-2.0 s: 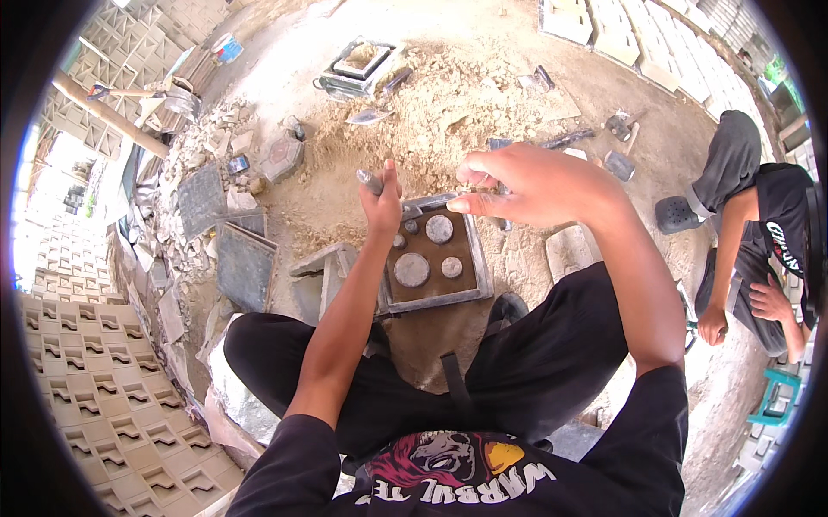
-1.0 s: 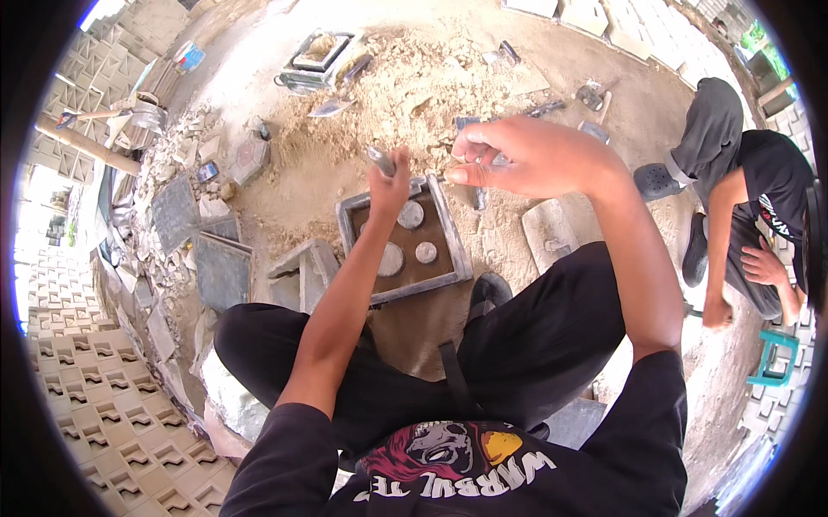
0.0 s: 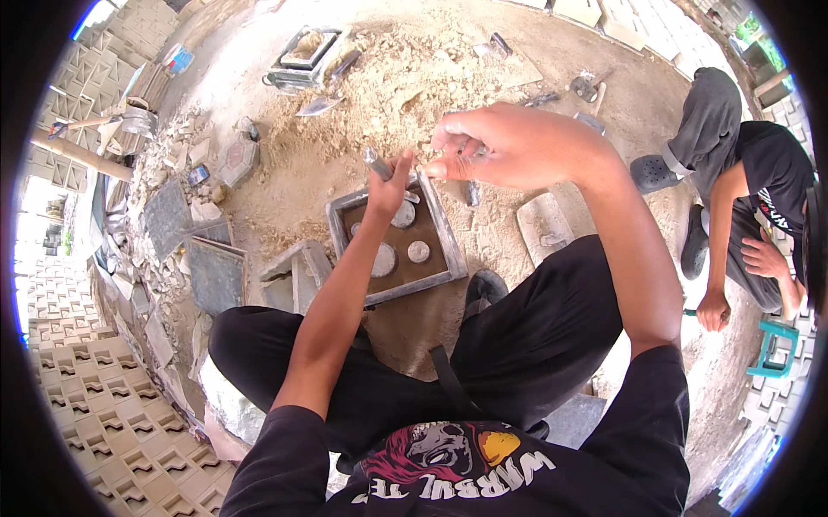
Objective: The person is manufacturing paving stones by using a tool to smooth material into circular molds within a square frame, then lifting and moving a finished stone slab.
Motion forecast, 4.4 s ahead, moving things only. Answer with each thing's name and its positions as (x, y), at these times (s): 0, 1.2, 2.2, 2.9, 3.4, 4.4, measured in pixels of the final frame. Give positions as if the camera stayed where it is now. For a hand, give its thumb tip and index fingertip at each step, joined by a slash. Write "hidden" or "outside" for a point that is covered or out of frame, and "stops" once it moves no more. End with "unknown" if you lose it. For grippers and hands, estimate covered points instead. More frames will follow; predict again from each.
metal hand tamper: (391, 178) (395, 183) (412, 194) (408, 212) (383, 201) (415, 230)
left hand: (410, 148)/(405, 175) (414, 145)/(409, 173) (443, 173)/(439, 184) (446, 197)/(437, 214) (393, 163)/(400, 184) (452, 201)/(432, 228)

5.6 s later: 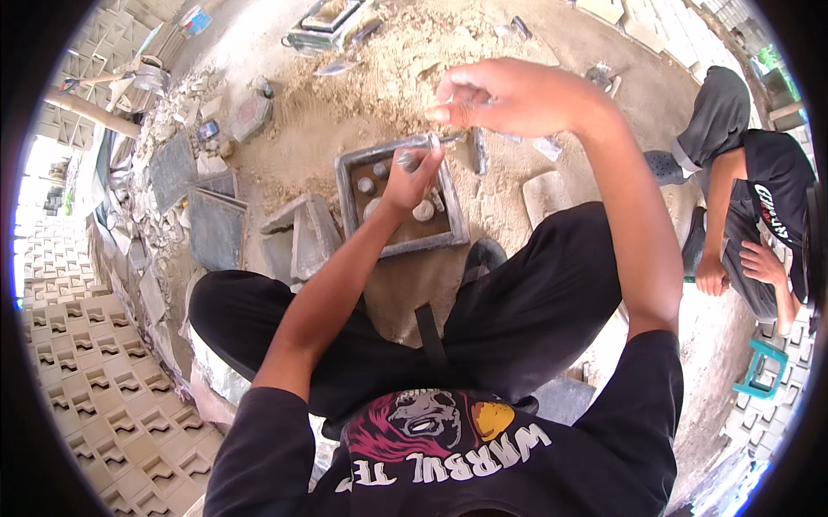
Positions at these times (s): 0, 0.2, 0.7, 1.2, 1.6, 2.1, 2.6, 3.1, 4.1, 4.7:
metal hand tamper: (419, 178) (407, 165) (390, 160) (388, 138) (411, 120) (431, 112) (406, 110) (385, 119) (370, 134) (382, 131)
left hand: (436, 139)/(428, 172) (384, 104)/(394, 146) (365, 108)/(379, 143) (367, 84)/(375, 119) (430, 79)/(421, 99) (373, 92)/(344, 95) (297, 120)/(282, 124) (306, 102)/(294, 104) (291, 88)/(285, 88) (302, 98)/(296, 97)
right hand: (444, 120)/(460, 104) (456, 115)/(471, 106) (439, 124)/(457, 108) (457, 114)/(474, 108) (418, 123)/(422, 98) (406, 69)/(418, 103) (368, 84)/(393, 107) (350, 88)/(373, 118) (342, 98)/(361, 113) (358, 88)/(369, 100)

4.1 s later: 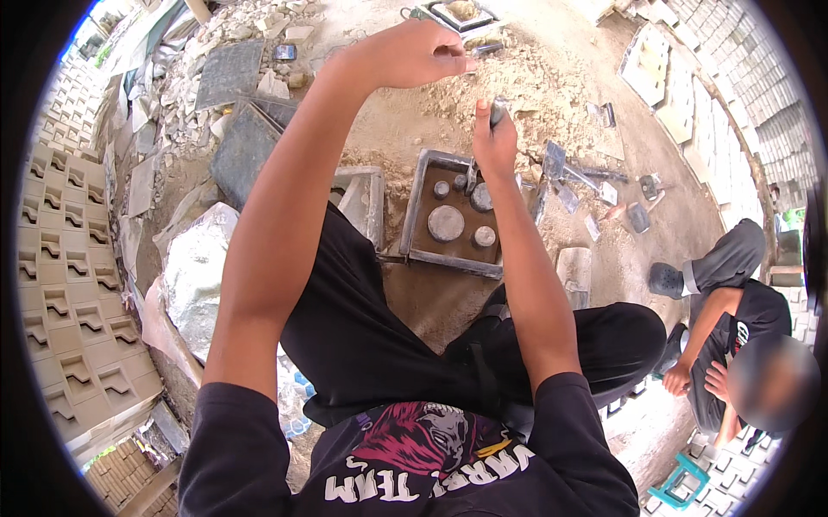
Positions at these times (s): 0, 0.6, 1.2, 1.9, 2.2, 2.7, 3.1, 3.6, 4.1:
metal hand tamper: (485, 145) (495, 147) (479, 150) (483, 154) (488, 160) (483, 164) (493, 149) (514, 146) (485, 130)
left hand: (476, 68)/(453, 61) (478, 83)/(456, 75) (472, 93)/(447, 85) (478, 101)/(451, 94) (473, 99)/(447, 89) (481, 97)/(455, 89) (468, 101)/(443, 92) stops
right hand: (483, 100)/(483, 121) (500, 101)/(493, 114) (463, 113)/(465, 130) (484, 95)/(477, 130) (481, 104)/(472, 128) (473, 114)/(469, 134) (493, 98)/(486, 118) (532, 82)/(517, 118) (493, 67)/(479, 107)

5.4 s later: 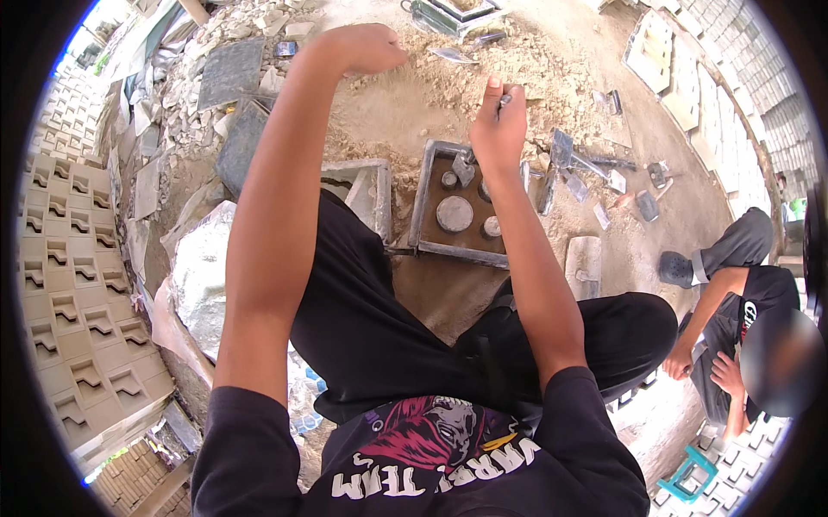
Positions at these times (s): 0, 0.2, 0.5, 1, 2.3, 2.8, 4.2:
metal hand tamper: (484, 132) (478, 137) (487, 142) (491, 146) (497, 146) (496, 152) (453, 155)
left hand: (399, 56)/(389, 55) (407, 57)/(399, 56) (420, 64)/(409, 61) (444, 76)/(424, 69) (408, 64)/(408, 58) (435, 72)/(428, 68) (446, 70)/(412, 60)
right hand: (488, 79)/(490, 96) (483, 82)/(485, 99) (505, 83)/(491, 116) (497, 90)/(485, 119) (496, 96)/(488, 122) (499, 99)/(494, 129) (434, 113)/(435, 138)

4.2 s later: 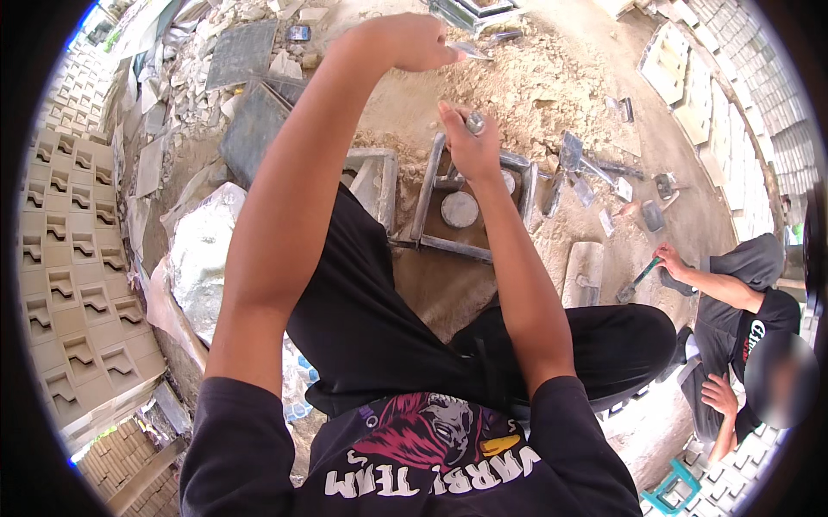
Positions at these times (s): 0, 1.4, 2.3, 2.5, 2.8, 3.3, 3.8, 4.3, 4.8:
metal hand tamper: (463, 149) (452, 156) (447, 167) (447, 158) (447, 176) (453, 174) (462, 174) stops
left hand: (462, 62)/(427, 50) (449, 52)/(411, 43) (441, 46)/(405, 36) (439, 41)/(413, 33) (449, 47)/(415, 35) (447, 45)/(423, 39) (453, 48)/(430, 40) (455, 48)/(431, 40) (466, 55)/(435, 44)
right hand: (447, 104)/(447, 131) (420, 126)/(429, 147) (422, 151)/(431, 163) (417, 146)/(430, 160) (422, 164)/(437, 178) (427, 168)/(441, 184) (433, 174)/(446, 189) (430, 176)/(442, 190) (442, 149)/(447, 167)

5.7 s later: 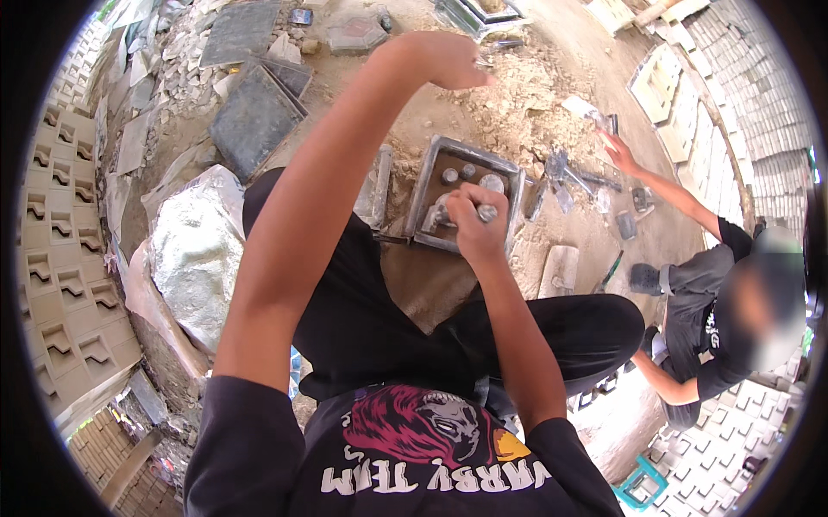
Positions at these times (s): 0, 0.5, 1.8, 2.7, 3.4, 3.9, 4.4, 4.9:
metal hand tamper: (464, 213) (460, 210) (461, 224) (460, 229) (491, 197) (465, 219) (452, 205) (453, 202)
left hand: (492, 80)/(461, 63) (489, 106)/(465, 91) (496, 124)/(480, 115) (472, 100)/(474, 97) (482, 90)/(466, 79) (495, 94)/(467, 82) (495, 94)/(475, 83) (478, 89)/(460, 74)
right hand: (450, 199)/(458, 219) (449, 207)/(466, 225) (443, 211)/(457, 231) (438, 205)/(450, 228) (492, 177)/(495, 203) (445, 196)/(447, 213) (439, 186)/(443, 209) (436, 182)/(437, 201)

